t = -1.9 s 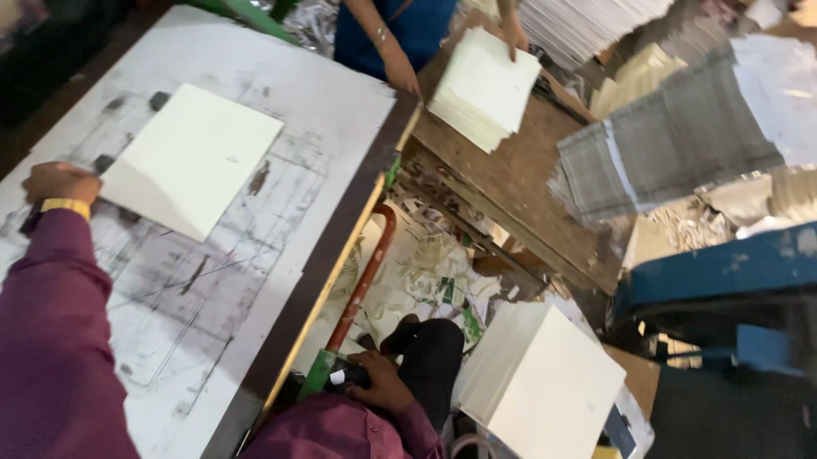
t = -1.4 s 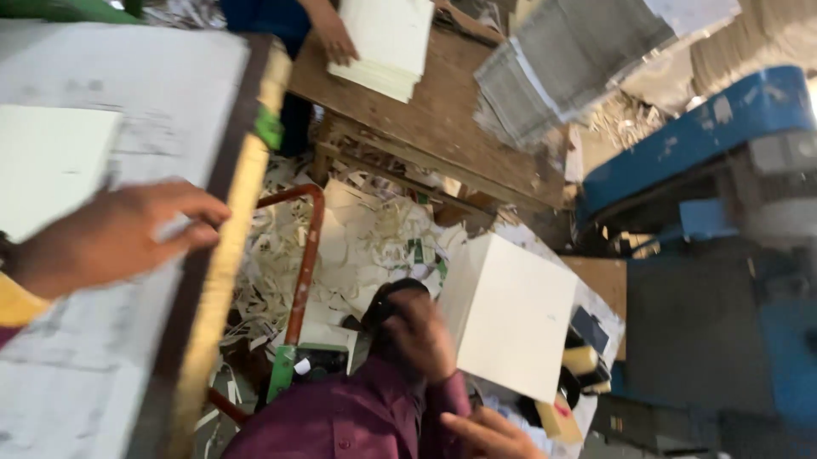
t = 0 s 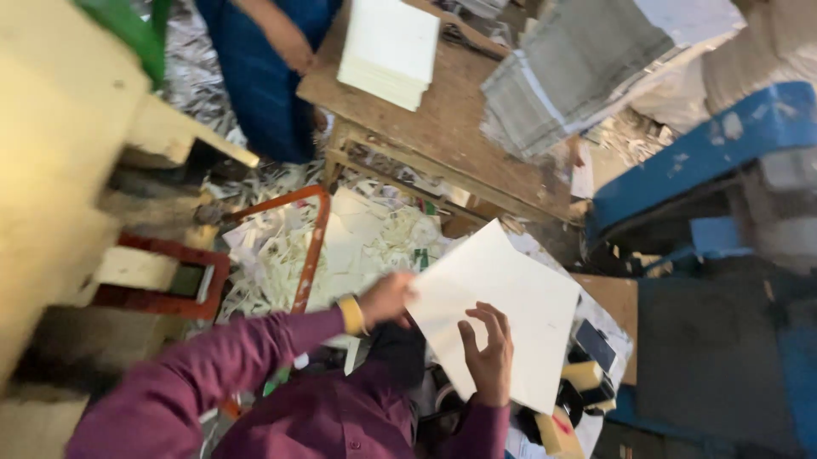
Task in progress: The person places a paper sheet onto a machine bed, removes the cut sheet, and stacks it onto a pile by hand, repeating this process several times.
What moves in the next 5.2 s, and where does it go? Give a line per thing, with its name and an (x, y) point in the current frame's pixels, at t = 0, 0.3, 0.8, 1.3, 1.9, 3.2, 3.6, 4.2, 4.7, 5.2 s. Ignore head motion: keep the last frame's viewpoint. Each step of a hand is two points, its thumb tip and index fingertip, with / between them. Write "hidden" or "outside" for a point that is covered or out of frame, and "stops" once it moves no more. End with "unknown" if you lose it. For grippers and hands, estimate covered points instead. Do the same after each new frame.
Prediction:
cream paper sheet: (485, 303) (379, 192) (117, 103) (125, 153) (398, 24) stops
cream paper sheet: hidden (506, 267) (506, 267) (506, 267) (506, 267) (506, 267) (528, 301) (328, 182) (172, 176) (142, 180)
left hand: (420, 294)/(426, 294) (291, 182)/(304, 172) (37, 144)/(43, 136) (55, 188)/(46, 188) (104, 146)/(96, 127) (426, 319)/(431, 320) (467, 329)/(462, 338) (214, 174)/(231, 169) (85, 201)/(77, 197) (39, 212)/(26, 211)
right hand: (459, 322)/(468, 313) (409, 253)/(436, 231) (183, 133)/(174, 111) (210, 175)/(201, 160) (328, 326)/(327, 307) (458, 314)/(472, 317) (484, 311)/(494, 311) (361, 237)/(374, 213) (220, 183)/(209, 162) (303, 244)/(293, 229)

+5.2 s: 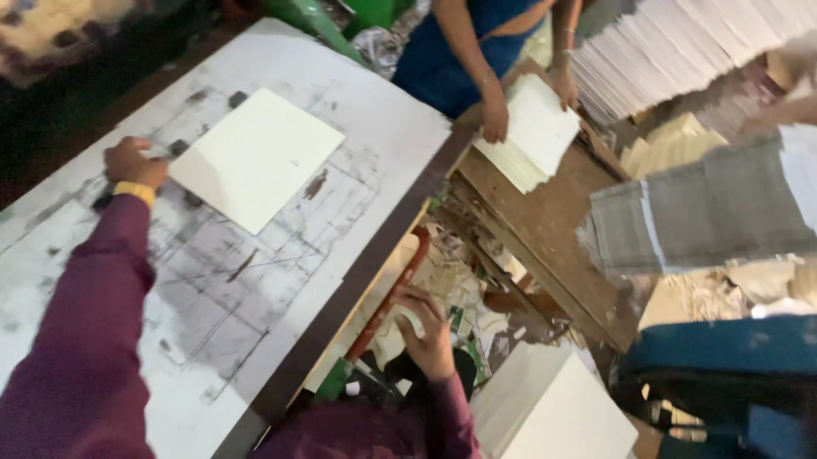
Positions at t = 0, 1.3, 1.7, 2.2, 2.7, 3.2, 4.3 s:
cream paper sheet: (255, 159) hidden hidden (546, 100) stops
cream paper sheet: (572, 414) outside (552, 436) (412, 245) (270, 107) (264, 137) hidden
cream paper sheet: hidden hidden (563, 365) (563, 365) (563, 365) (563, 365) outside
left hand: (160, 158)/(150, 153) outside (449, 345)/(457, 343) (308, 197)/(321, 180) (206, 112)/(211, 107) (178, 130)/(180, 138) outside/(482, 458)
right hand: (400, 316)/(398, 298) (531, 454)/(536, 450) (507, 436)/(516, 425) (426, 294)/(445, 268) (320, 172)/(326, 141) (354, 255)/(352, 233) (524, 443)/(535, 449)

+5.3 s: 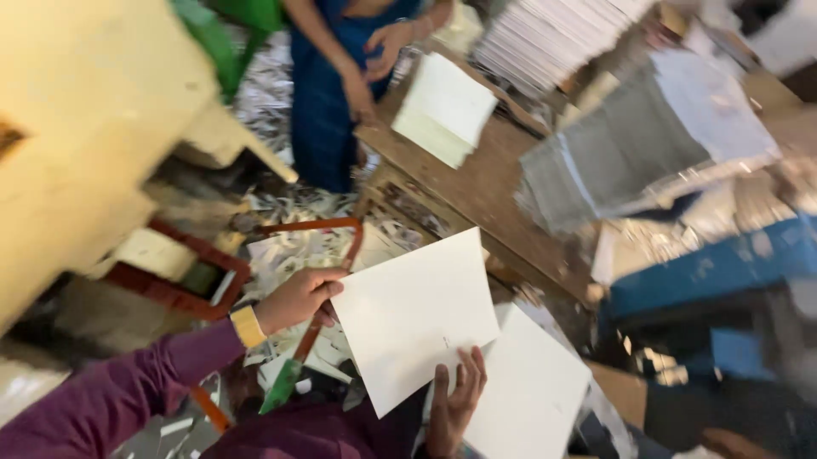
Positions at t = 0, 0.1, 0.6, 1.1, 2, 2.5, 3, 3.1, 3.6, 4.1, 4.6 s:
cream paper sheet: (415, 319) (403, 301) (256, 123) (220, 177) hidden hidden hidden hidden hidden (456, 105) (456, 105)
cream paper sheet: (530, 389) (530, 389) (530, 389) (530, 389) (530, 389) (530, 389) (578, 413) (578, 420) (428, 320) (298, 193) (188, 163)
left hand: (341, 286)/(355, 277) (316, 271)/(330, 259) (91, 111)/(109, 104) (117, 173)/(117, 171) unknown
right hand: (439, 362)/(450, 351) (422, 338)/(442, 323) (291, 171)/(296, 146) (265, 194)/(258, 173) (454, 388)/(477, 383) (449, 394)/(465, 395) (468, 404)/(473, 406) (471, 405)/(479, 408) (441, 390)/(452, 382) (391, 350)/(401, 325) (344, 356)/(340, 339)

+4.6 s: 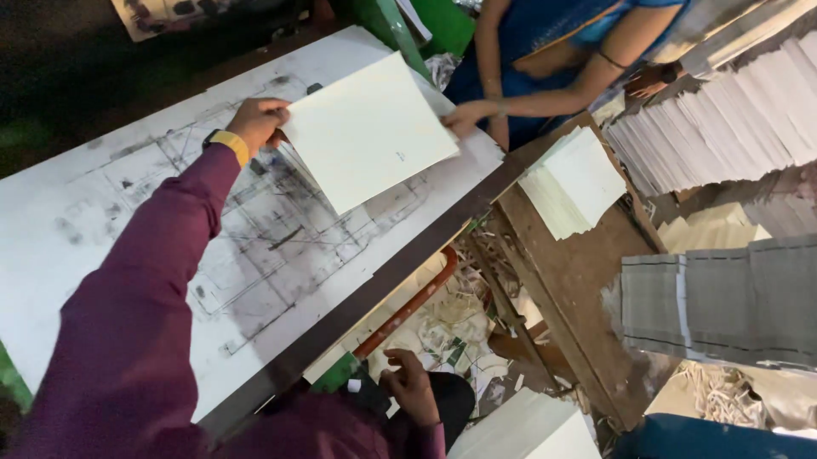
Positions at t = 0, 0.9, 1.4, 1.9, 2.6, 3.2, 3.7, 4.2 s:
cream paper sheet: (368, 131) hidden hidden hidden (606, 190) stops
cream paper sheet: (562, 440) (562, 440) (562, 440) outside (529, 318) (382, 144) (344, 145) (652, 226)
right hand: (389, 369)/(393, 351) outside/(520, 458) outside outside (519, 435)/(578, 451) (384, 218)/(394, 193) (393, 304)/(399, 285) (360, 399)/(370, 367)

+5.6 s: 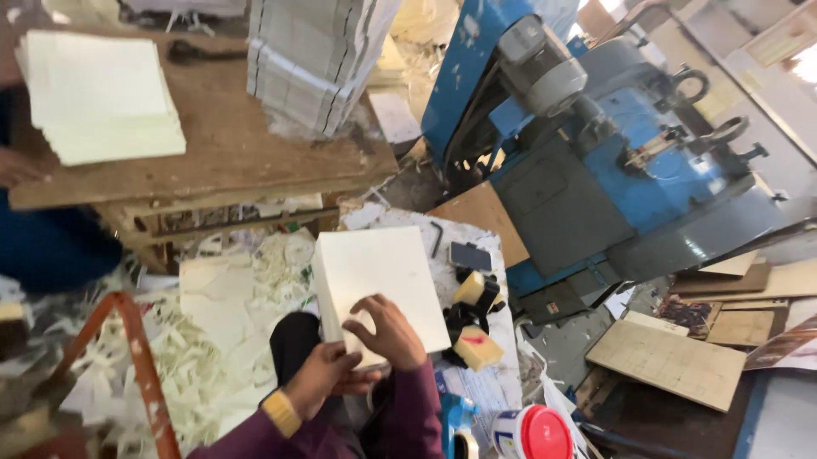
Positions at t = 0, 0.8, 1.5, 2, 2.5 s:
cream paper sheet: (380, 287) (41, 307) outside hidden hidden
left hand: (351, 351)/(360, 350) outside outside unknown
right hand: (346, 327)/(355, 317) (171, 354)/(165, 322) (211, 381)/(200, 372) outside/(228, 444) (331, 333)/(344, 311)

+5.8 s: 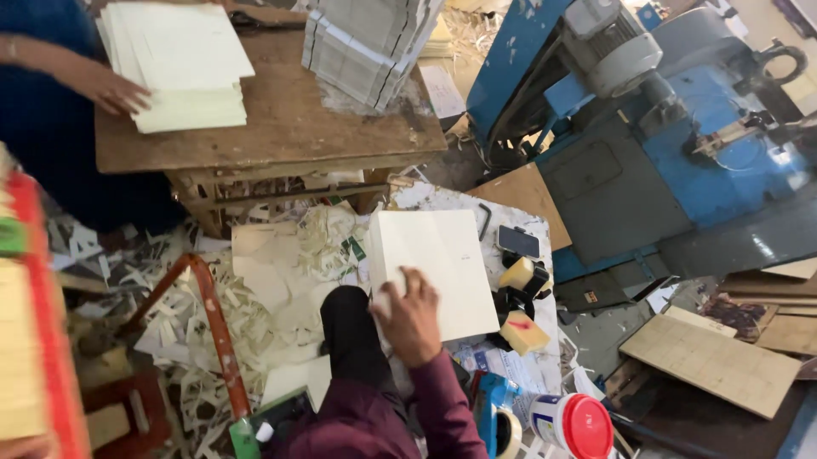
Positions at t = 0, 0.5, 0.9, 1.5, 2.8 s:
cream paper sheet: (437, 270) (437, 270) (431, 258) (406, 260) outside
left hand: outside/(85, 419) (281, 392)/(290, 377) (356, 338)/(364, 332) (379, 310)/(384, 301) outside
right hand: (362, 317)/(369, 296) (381, 301)/(392, 293) (390, 298)/(394, 286) (374, 302)/(378, 283) (229, 351)/(215, 342)

